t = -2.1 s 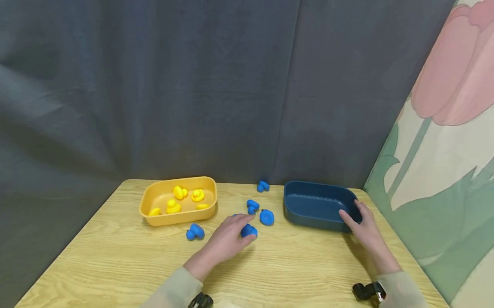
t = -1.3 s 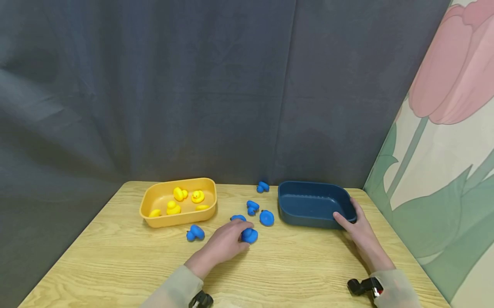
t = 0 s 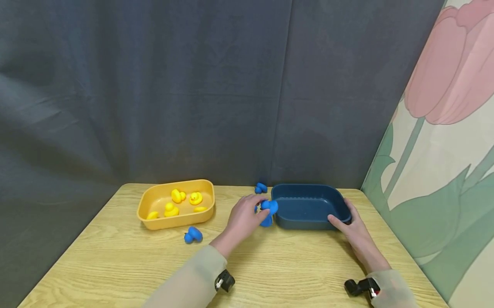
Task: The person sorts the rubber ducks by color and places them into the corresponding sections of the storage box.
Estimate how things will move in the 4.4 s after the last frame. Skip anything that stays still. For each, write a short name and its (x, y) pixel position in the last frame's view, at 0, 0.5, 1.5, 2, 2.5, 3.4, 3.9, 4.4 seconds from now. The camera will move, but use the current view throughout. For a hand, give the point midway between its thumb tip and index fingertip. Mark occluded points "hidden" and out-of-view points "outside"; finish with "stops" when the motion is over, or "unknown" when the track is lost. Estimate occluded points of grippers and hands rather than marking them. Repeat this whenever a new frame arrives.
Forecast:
blue rubber duck: (269, 206) (282, 202) (290, 214) stops
left hand: (275, 205) (287, 198) (279, 192) (269, 183) (268, 184) (269, 194) (267, 192) (268, 187)

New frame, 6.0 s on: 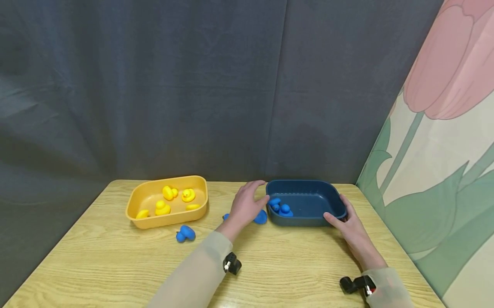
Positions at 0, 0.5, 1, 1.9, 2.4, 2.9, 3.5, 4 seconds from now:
blue rubber duck: (261, 218) (261, 218) (261, 218) (260, 221) (261, 224) (262, 219) (265, 202) (275, 197)
left hand: (272, 189) (267, 199) (269, 210) (267, 220) (267, 222) (269, 217) (271, 198) (281, 193)

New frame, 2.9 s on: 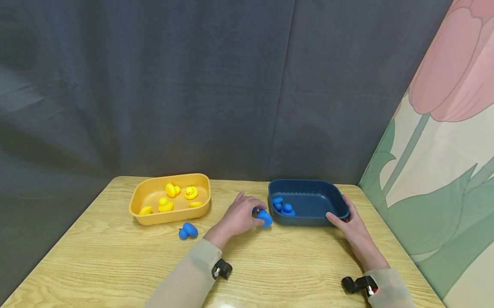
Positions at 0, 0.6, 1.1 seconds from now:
blue rubber duck: (265, 218) (267, 201) (278, 196)
left hand: (271, 216) (273, 197) (283, 192)

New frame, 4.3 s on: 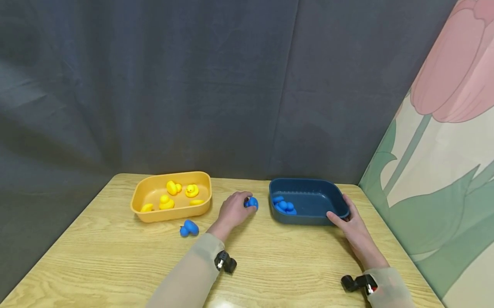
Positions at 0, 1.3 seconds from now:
blue rubber duck: (252, 203) (266, 189)
left hand: (259, 201) (273, 187)

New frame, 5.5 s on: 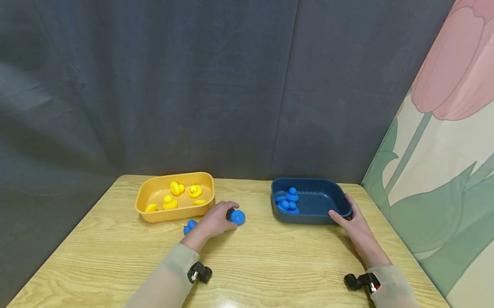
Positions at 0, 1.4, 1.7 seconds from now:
blue rubber duck: (237, 217) (273, 196) (287, 196)
left hand: (244, 217) (279, 197) (293, 196)

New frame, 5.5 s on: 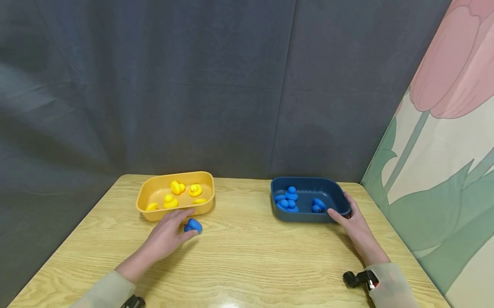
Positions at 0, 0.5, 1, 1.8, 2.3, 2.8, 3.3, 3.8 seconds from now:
blue rubber duck: (194, 226) (194, 226) (196, 229) (202, 227) (229, 215) (262, 203) (281, 194) (291, 194)
left hand: (202, 221) (202, 225) (202, 227) (208, 226) (235, 212) (267, 200) (287, 192) (297, 192)

